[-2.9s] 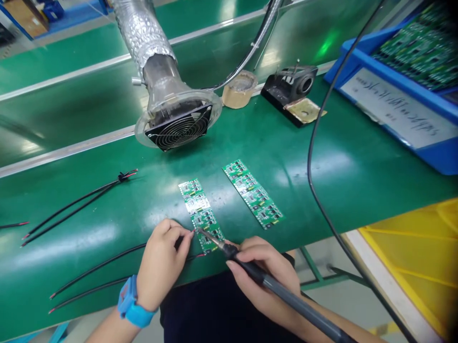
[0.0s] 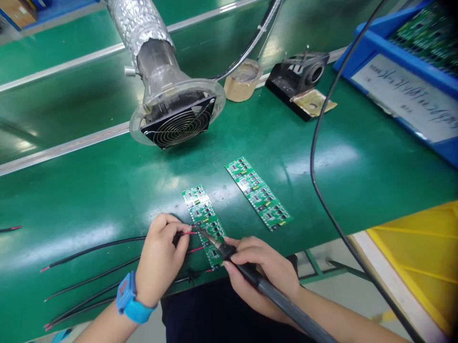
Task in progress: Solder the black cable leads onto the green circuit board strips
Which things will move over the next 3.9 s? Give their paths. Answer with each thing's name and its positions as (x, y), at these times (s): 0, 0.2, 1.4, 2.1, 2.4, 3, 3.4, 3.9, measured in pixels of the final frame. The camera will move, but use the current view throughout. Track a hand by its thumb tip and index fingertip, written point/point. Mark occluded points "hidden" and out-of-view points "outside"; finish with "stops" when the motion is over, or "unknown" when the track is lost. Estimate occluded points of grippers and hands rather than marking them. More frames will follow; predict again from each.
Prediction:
soldering iron: (263, 286) (258, 287) (276, 273) (245, 266) (259, 259) (251, 264) (258, 256) (334, 263)
black cable with red leads: (114, 242) (115, 242) (178, 236) stops
black cable with red leads: (107, 290) (107, 290) (102, 253) (107, 243) (105, 244) (102, 246) (100, 248) (97, 252)
left hand: (184, 230)/(190, 229) (185, 231)/(191, 230) (183, 216)/(185, 215) (181, 207)/(181, 211) (180, 208)/(181, 213) (180, 212)/(182, 214) stops
right hand: (230, 261)/(233, 262) (226, 262)/(227, 263) (234, 242)/(241, 245) (208, 236)/(209, 234) (221, 232)/(226, 233) (215, 239)/(218, 239) (221, 232)/(227, 235) (273, 236)/(284, 240)

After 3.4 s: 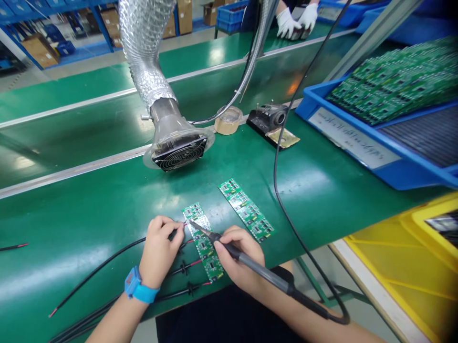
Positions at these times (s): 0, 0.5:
soldering iron: (248, 261) (299, 260)
right hand: (217, 243)/(222, 244) (257, 241)/(264, 244)

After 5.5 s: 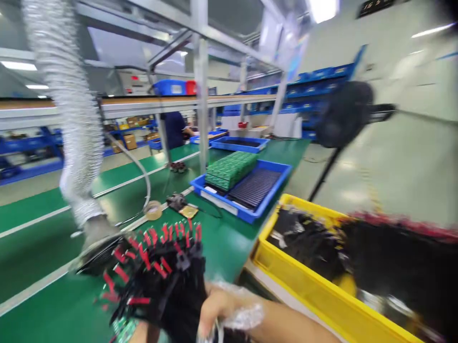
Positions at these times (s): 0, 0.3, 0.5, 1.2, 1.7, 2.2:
bundle of red-tipped black cables: (175, 295) outside outside (79, 342) outside outside
right hand: (185, 320)/(187, 332) outside outside outside/(95, 332) outside outside

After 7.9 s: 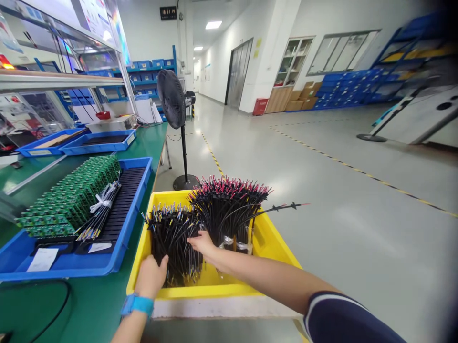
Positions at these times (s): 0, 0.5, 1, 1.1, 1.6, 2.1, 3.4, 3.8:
bundle of black cables with yellow and blue tips: (175, 243) (175, 243) (176, 245) (176, 245) (175, 244) (177, 246) (121, 243) hidden
left hand: (163, 247)/(152, 245) (169, 233)/(165, 231) (172, 236)/(167, 233) (172, 235)/(167, 232) (172, 232)/(171, 231) (174, 234)/(173, 232) (139, 253)/(147, 235) unknown

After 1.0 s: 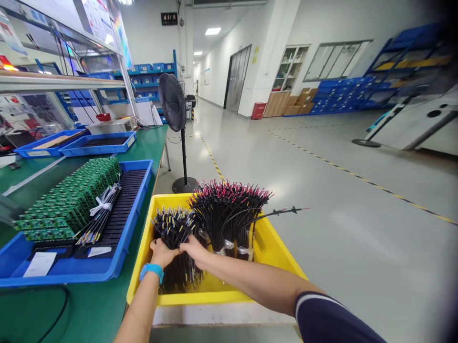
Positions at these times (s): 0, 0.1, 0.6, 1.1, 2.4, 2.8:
bundle of black cables with yellow and blue tips: (176, 250) (176, 249) (175, 249) (178, 250) (123, 249) hidden
left hand: (172, 240)/(167, 237) (172, 239)/(166, 236) (172, 237)/(171, 235) (174, 238)/(173, 236) (141, 259)/(148, 240) unknown
right hand: (177, 238)/(177, 235) (176, 238)/(176, 236) (183, 236)/(184, 232) (184, 233)/(183, 232) (124, 280)/(137, 229) unknown

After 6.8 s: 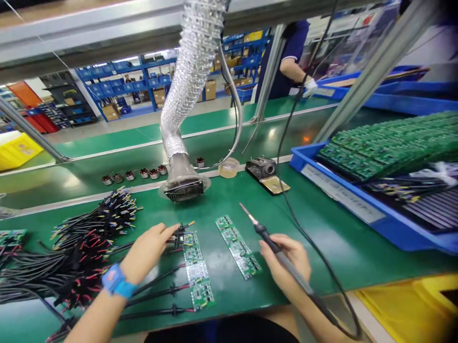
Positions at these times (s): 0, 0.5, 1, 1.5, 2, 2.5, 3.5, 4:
soldering iron: (281, 256) (283, 260) (285, 265) (281, 283) (274, 280) (274, 282) (274, 277) (271, 278)
small bunch of black cables with yellow and blue tips: (154, 243) (145, 246) (162, 237) stops
black cable with yellow and blue leads: hidden hidden (173, 253) (168, 284) stops
left hand: (159, 245)/(174, 227) (190, 242)/(192, 240) (197, 247)/(200, 245) (207, 293)/(208, 296) stops
right hand: (260, 242)/(269, 238) (259, 247)/(262, 240) (260, 262)/(261, 259) (260, 296)/(261, 295) (258, 297)/(258, 295) (260, 301)/(258, 298) (262, 297)/(259, 293) (259, 299)/(255, 293)

